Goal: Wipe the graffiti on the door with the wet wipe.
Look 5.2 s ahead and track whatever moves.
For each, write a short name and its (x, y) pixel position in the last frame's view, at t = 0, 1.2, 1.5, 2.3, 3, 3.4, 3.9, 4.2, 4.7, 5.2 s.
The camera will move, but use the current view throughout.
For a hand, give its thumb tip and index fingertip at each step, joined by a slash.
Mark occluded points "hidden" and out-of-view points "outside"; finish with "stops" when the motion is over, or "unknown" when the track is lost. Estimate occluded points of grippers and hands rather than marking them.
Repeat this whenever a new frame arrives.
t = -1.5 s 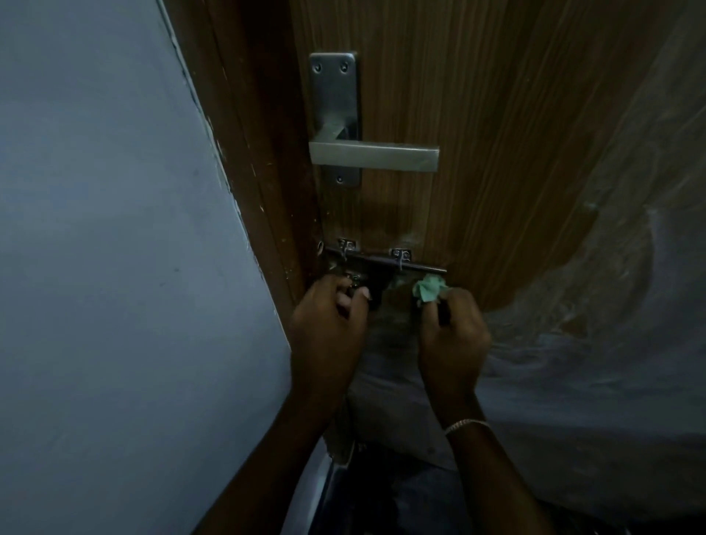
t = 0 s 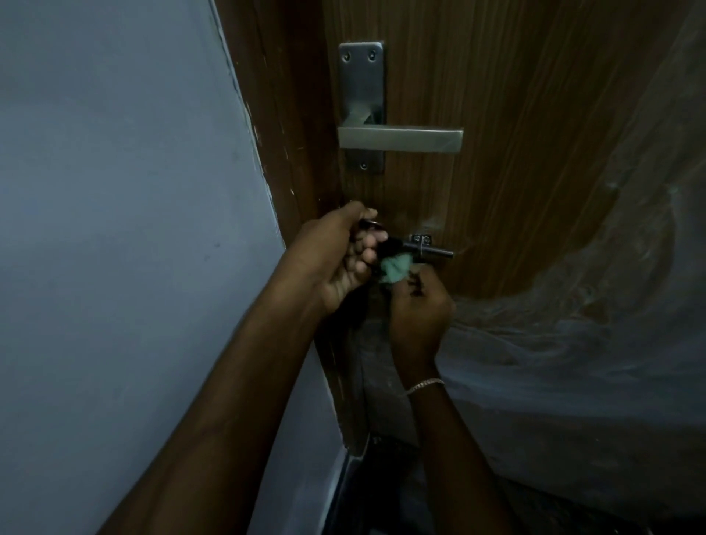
green wet wipe: (396, 268) (437, 260) (383, 271) (464, 298) (539, 266) (546, 264) (372, 287) (382, 289) (387, 300) (385, 296)
metal door bolt hasp: (382, 239) (382, 237) (383, 238) (385, 238) (386, 236) (386, 238) (381, 238) (375, 249) stops
left hand: (375, 216)/(385, 234) (362, 211)/(379, 222) (365, 208)/(379, 220) (367, 208)/(387, 224) (366, 207)/(390, 218) (366, 207)/(383, 223) (365, 214)/(382, 238) (364, 241)/(377, 261) (361, 252)/(372, 268) (361, 246)/(371, 262)
right hand: (408, 277)/(402, 274) (455, 270)/(451, 266) (379, 281)/(382, 272) (461, 306)/(463, 297) (546, 271)/(546, 272) (553, 272)/(550, 275) (379, 295)/(369, 296) (362, 293)/(360, 282) (384, 314)/(391, 297) (391, 306)/(394, 294)

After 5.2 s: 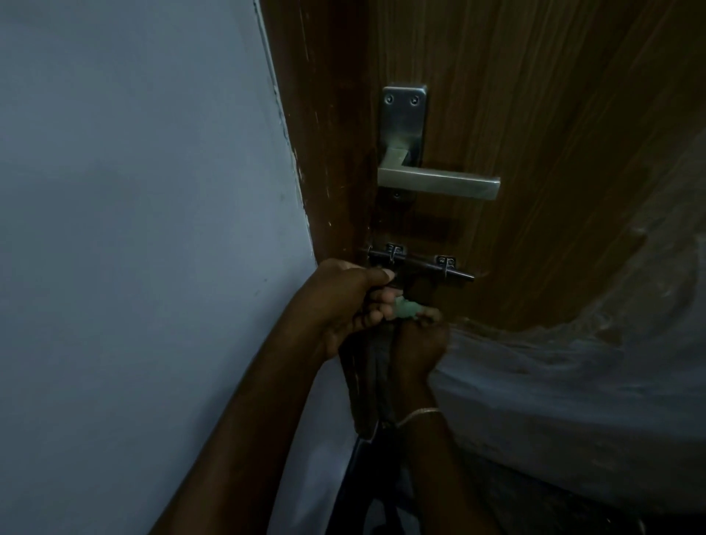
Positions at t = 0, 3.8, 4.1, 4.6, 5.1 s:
green wet wipe: (406, 308) (415, 298) (428, 280) (477, 287) (471, 290)
left hand: (390, 273)/(400, 288) (384, 289)/(388, 303) (384, 292)/(385, 304) (385, 306)/(378, 311) (401, 306)/(403, 317)
right hand: (411, 317)/(415, 306) (413, 312)/(410, 298) (425, 294)/(418, 288) (480, 297)/(471, 288) (474, 300)/(465, 300)

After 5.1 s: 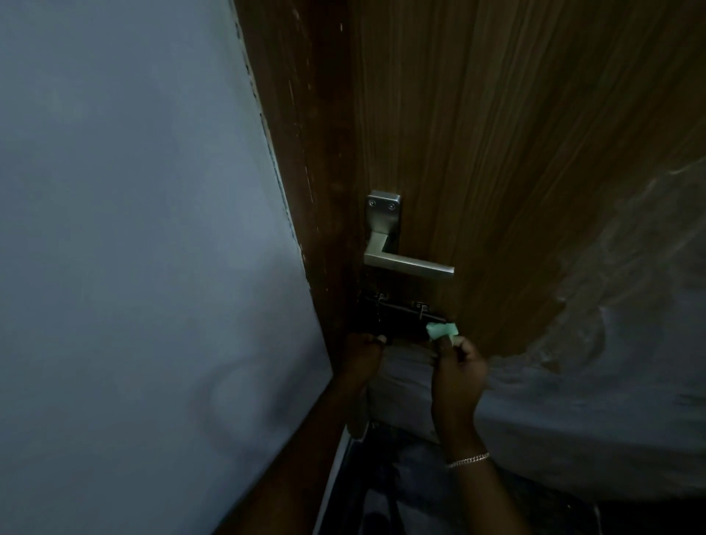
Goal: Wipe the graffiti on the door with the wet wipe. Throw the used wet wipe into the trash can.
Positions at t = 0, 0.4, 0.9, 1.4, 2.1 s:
green wet wipe: (441, 331) (416, 337) (390, 405) hidden hidden
left hand: (385, 340)/(387, 348) (403, 328)/(398, 331) (338, 421)/(348, 408) unknown
right hand: (443, 338)/(435, 340) (422, 348)/(427, 332) (409, 402)/(380, 378) unknown

